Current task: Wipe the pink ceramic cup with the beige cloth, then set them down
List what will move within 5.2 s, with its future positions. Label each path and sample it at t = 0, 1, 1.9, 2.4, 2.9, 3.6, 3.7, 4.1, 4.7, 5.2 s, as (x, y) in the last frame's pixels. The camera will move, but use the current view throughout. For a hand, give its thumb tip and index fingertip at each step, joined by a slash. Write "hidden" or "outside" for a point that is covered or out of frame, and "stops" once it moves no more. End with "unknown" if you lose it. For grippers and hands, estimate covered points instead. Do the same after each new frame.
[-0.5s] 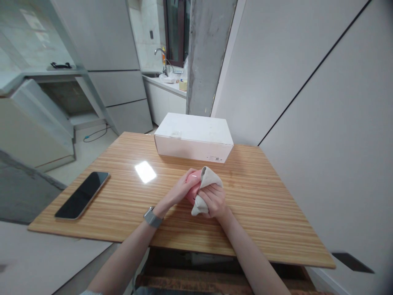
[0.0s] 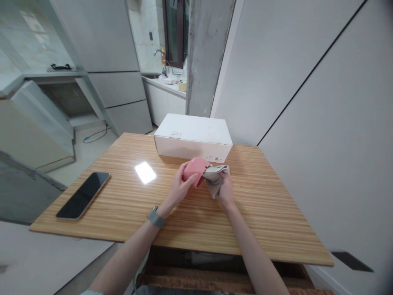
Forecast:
pink ceramic cup: (196, 171) (201, 173) (200, 173) (203, 178) (204, 182) (205, 181) (203, 180) (201, 173) (203, 172) (205, 177)
beige cloth: (216, 177) (216, 169) (214, 169) (214, 164) (216, 166) (217, 167) (215, 165) (215, 167) (217, 167) (215, 164)
left hand: (197, 173)/(194, 162) (197, 171)/(200, 161) (193, 169)/(200, 168) (194, 171)/(199, 173) (194, 173)/(200, 174) (194, 171)/(202, 174) (193, 171)/(200, 173) (196, 172)/(200, 167) (199, 175)/(198, 174) (198, 174)/(199, 170)
right hand: (221, 171)/(214, 172) (218, 169)/(212, 163) (214, 172)/(209, 165) (217, 167)/(211, 164) (220, 166)/(213, 163) stops

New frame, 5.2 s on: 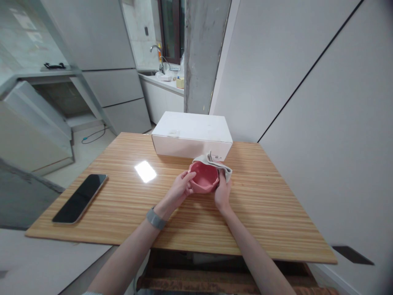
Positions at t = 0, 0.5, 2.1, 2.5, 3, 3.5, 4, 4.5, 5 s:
pink ceramic cup: (204, 177) (204, 179) (200, 175) (205, 179) (252, 176) (264, 177) stops
beige cloth: (215, 163) hidden hidden (274, 220) (278, 219) (283, 220) stops
left hand: (197, 174)/(198, 170) (208, 190)/(200, 169) (185, 166)/(207, 172) (197, 171)/(212, 176) (266, 194)/(251, 166) (276, 194)/(266, 165) (218, 198)/(218, 192) (184, 210)/(181, 215) (184, 209)/(180, 214)

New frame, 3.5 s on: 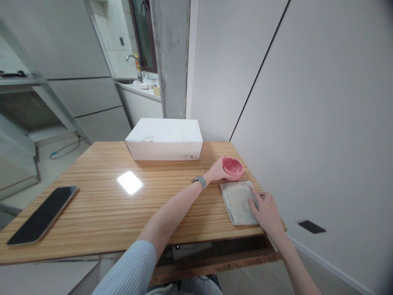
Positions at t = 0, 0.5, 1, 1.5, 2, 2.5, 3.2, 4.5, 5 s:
left hand: (237, 180)/(230, 158) (188, 191)/(189, 186) (159, 207)/(157, 213) (159, 206)/(156, 212) (159, 207)/(157, 213) (159, 206)/(156, 213) (159, 206)/(156, 212) (234, 177)/(233, 167) (242, 174)/(240, 159)
right hand: (251, 199)/(251, 188) (214, 201)/(209, 194) (182, 201)/(183, 207) (182, 202)/(183, 208) (182, 202)/(183, 208) (181, 202)/(183, 208) (182, 202)/(183, 208) (192, 209)/(191, 215) (194, 213)/(190, 215)

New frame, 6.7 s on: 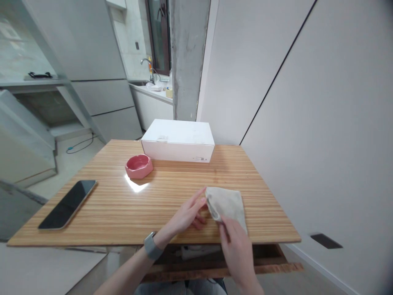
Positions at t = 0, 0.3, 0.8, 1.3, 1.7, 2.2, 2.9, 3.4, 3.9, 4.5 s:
beige cloth: (227, 208) (176, 212) (124, 211) stops
left hand: (204, 200)/(203, 189) (167, 211)/(170, 191) (123, 213)/(137, 200) (142, 224)/(146, 202) (144, 221)/(151, 210) (169, 214)/(167, 220) stops
right hand: (222, 226)/(218, 218) (199, 236)/(193, 221) (210, 230)/(204, 220) (208, 229)/(201, 222) (203, 222)/(198, 218) (195, 211)/(198, 219) stops

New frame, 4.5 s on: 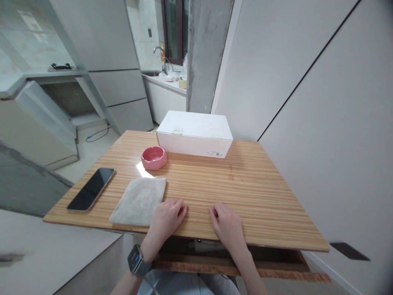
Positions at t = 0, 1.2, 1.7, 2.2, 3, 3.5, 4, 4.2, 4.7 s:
pink ceramic cup: (154, 158) (155, 157) (184, 156) (198, 164) (197, 165) (197, 165) (198, 164) (200, 165) (199, 170)
beige cloth: (139, 202) (139, 202) (139, 202) (139, 202) (142, 199) (203, 200) (228, 189) (230, 161) (206, 158)
left hand: (185, 205)/(181, 212) (165, 158)/(149, 144) (193, 159)/(186, 142) (208, 168)/(200, 148) (158, 203)/(159, 204) (220, 217)/(223, 212) (205, 175)/(196, 154) (207, 177)/(197, 155) (191, 156)/(197, 155)
right hand: (212, 209)/(214, 217) (213, 208)/(215, 217) (212, 208)/(214, 216) (214, 208)/(215, 216) (213, 204)/(214, 214) (214, 195)/(209, 198) (236, 182)/(233, 178) (228, 162)/(226, 159) (209, 165)/(207, 154)

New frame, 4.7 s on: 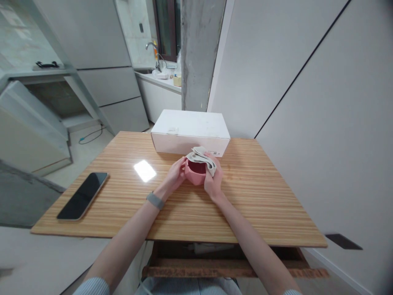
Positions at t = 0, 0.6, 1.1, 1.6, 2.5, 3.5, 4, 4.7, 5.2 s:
pink ceramic cup: (196, 171) (192, 171) (189, 174) (193, 166) (188, 174) (188, 174) (195, 169) stops
beige cloth: (203, 159) (198, 162) (199, 168) (205, 161) (200, 173) (198, 174) (208, 170) stops
left hand: (188, 157)/(194, 156) (186, 157)/(195, 155) (187, 156)/(197, 161) (191, 160)/(198, 159) (188, 156)/(200, 162) unknown
right hand: (207, 166)/(204, 154) (196, 177)/(190, 163) (194, 183)/(187, 170) (197, 175)/(191, 164) (194, 185)/(187, 174) (193, 186)/(186, 175) (199, 180)/(194, 174) (200, 183)/(195, 174) (202, 181)/(197, 176)

